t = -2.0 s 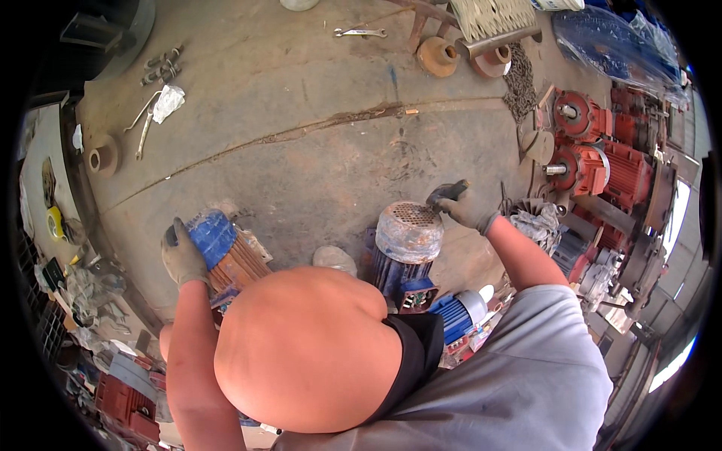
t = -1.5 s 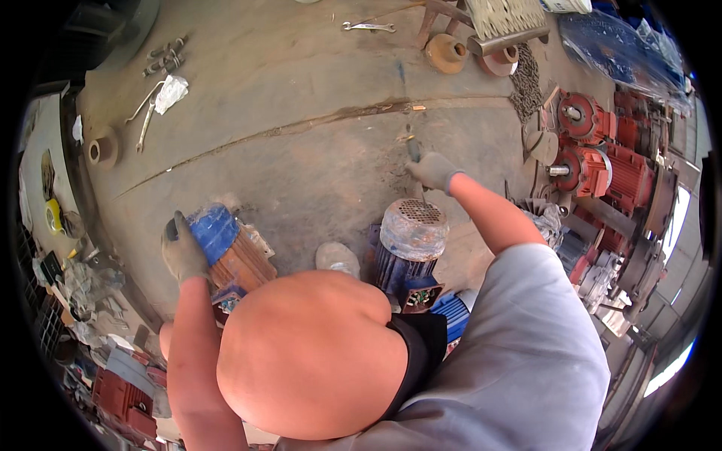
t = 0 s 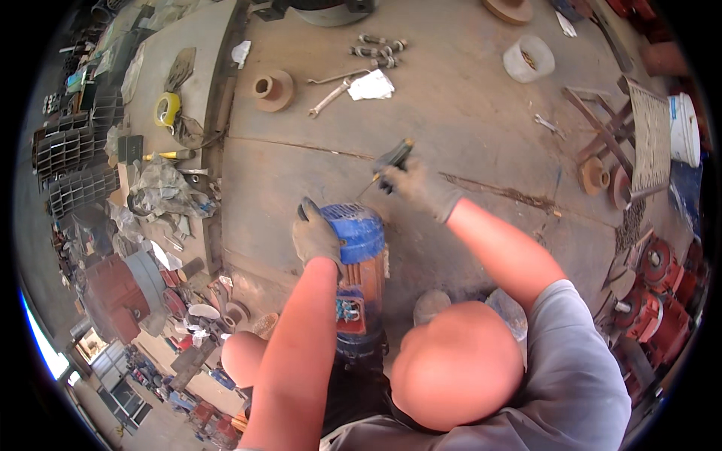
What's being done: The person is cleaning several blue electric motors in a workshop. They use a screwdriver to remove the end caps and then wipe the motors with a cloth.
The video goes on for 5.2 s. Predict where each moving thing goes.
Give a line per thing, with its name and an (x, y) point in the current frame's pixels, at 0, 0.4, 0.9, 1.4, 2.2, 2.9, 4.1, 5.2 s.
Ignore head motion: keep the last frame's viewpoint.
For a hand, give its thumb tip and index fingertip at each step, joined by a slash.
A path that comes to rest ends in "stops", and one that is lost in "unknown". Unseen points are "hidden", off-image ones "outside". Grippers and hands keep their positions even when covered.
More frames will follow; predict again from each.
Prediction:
green and yellow screwdriver: (389, 163) (358, 176) (317, 179) (327, 135) (478, 239) (353, 147) (313, 200) (343, 181)
left hand: (306, 200)/(309, 204) (307, 203)/(308, 210) (312, 201)/(312, 206) (314, 199)/(318, 206) (319, 187)/(329, 197) (313, 212)/(318, 217) (322, 236)/(306, 238) (325, 236)/(305, 238)
right hand: (382, 171)/(381, 173) (349, 186)/(357, 187) (321, 196)/(334, 194) (318, 144)/(327, 139) (449, 246)/(452, 219) (337, 140)/(339, 149) (311, 208)/(328, 204) (326, 199)/(335, 193)

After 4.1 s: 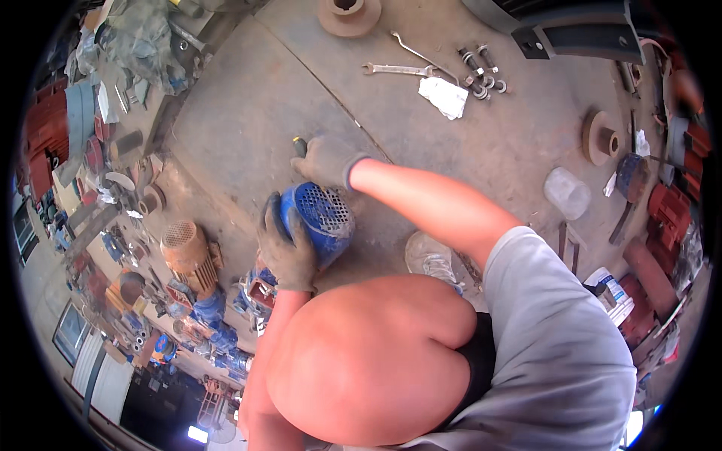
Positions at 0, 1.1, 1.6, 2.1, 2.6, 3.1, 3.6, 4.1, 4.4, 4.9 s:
green and yellow screwdriver: (302, 151) (352, 170) (346, 153) (336, 166) (269, 39) (116, 367) (112, 273) (125, 287) (114, 224) hidden
gray work glove: hidden hidden hidden hidden hidden hidden hidden hidden (198, 353) (115, 73)
left hand: (297, 211)/(276, 195) (300, 212)/(275, 196) (308, 211)/(281, 196) (310, 210)/(281, 197) (305, 193)/(275, 187) (133, 364)/(134, 345) (155, 367)/(136, 315) (159, 352)/(160, 307) (140, 398)/(124, 322) outside/(148, 430)
right hand: (297, 162)/(313, 162) (325, 178)/(334, 170) (328, 164)/(336, 161) (331, 170)/(338, 165) (231, 46)/(255, 52) (120, 372)/(104, 356) (107, 282)/(116, 272) (117, 298)/(129, 279) (115, 252)/(120, 221) unknown

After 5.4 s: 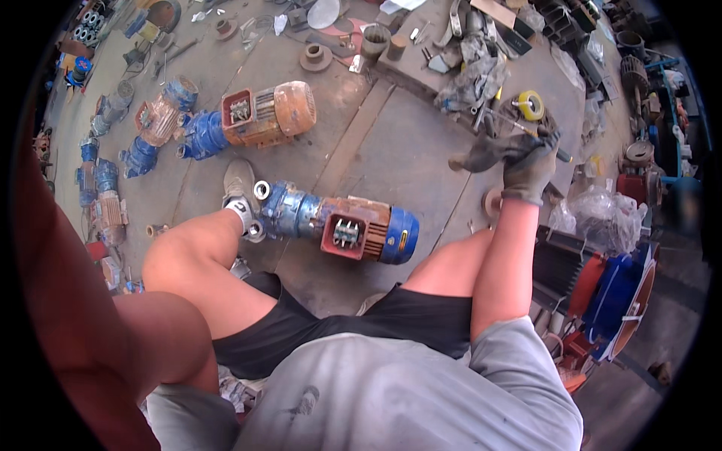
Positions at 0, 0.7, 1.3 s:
green and yellow screwdriver: (539, 140) (541, 144) (479, 161)
gray work glove: (487, 153) (485, 160) (458, 200)
right hand: (559, 131)/(540, 130) (554, 133)/(538, 131) (468, 145)/(468, 155)

